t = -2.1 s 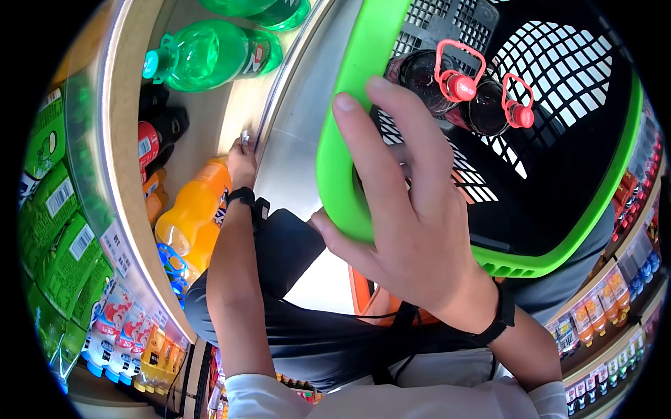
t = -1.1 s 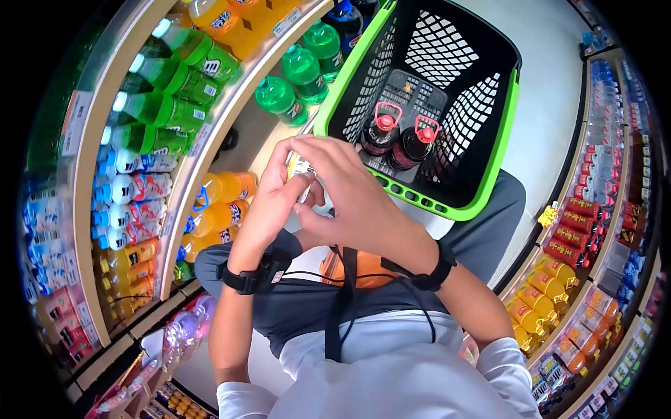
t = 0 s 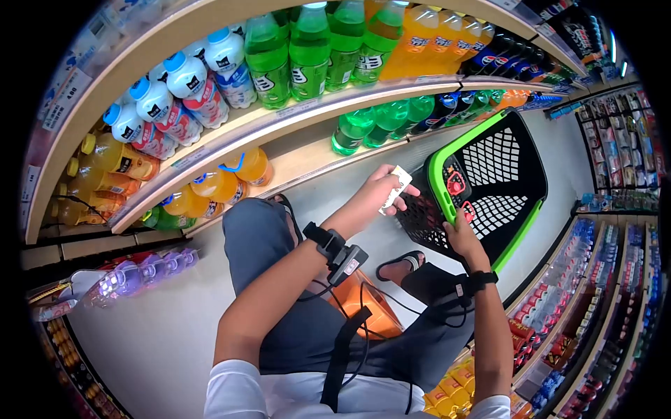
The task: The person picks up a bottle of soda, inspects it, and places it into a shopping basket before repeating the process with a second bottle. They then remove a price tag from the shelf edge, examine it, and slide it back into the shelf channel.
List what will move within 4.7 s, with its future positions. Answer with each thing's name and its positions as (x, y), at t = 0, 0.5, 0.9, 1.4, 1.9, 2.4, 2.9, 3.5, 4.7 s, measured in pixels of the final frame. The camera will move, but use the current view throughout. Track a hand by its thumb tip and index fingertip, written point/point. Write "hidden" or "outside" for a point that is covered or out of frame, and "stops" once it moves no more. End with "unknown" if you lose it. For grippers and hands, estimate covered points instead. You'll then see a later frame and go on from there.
small white price tag: (395, 189) (369, 191) (333, 185) (304, 195) (324, 185) (313, 170) (305, 168) (304, 173) hidden
black shopping basket with green rim: (474, 194) (462, 208) stops
left hand: (396, 179)/(401, 174) (369, 182)/(381, 175) (327, 167)/(344, 159) (302, 180)/(310, 175) (325, 187)/(322, 185) (312, 172)/(309, 169) (306, 170)/(303, 166) (305, 173)/(302, 172) (316, 176)/(314, 172)
right hand: (445, 224)/(453, 215) (374, 214)/(376, 199) (346, 184)/(340, 180) (326, 183)/(324, 178) (357, 183)/(362, 172) (327, 213)/(327, 207) (324, 244)/(322, 233) (319, 251)/(314, 235) (318, 247)/(312, 230)

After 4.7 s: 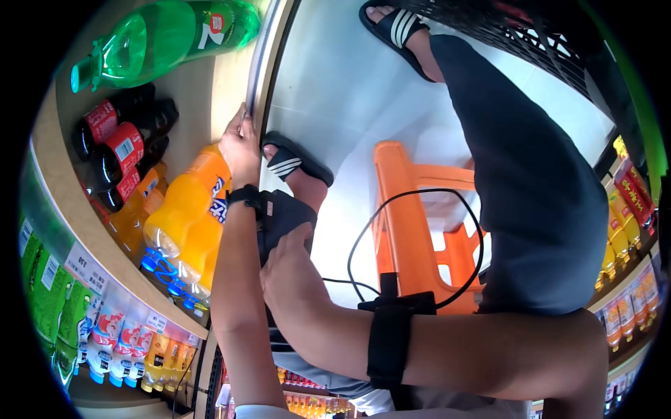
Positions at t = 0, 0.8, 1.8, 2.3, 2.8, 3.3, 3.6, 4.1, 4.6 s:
small white price tag: hidden (246, 117) (292, 175) (281, 149) (234, 126) (234, 128) (236, 130) (238, 134) hidden
left hand: (246, 115)/(243, 106) (241, 117)/(249, 113) (294, 185)/(290, 178) (267, 167)/(241, 152) (264, 156)/(235, 135) unknown
right hand: (305, 294)/(283, 261) (291, 224)/(281, 194) (309, 180)/(300, 162) (297, 155)/(286, 149) (240, 121)/(233, 116) (237, 121)/(231, 121) (238, 122)/(232, 122) (241, 125)/(236, 126) (240, 121)/(229, 121)

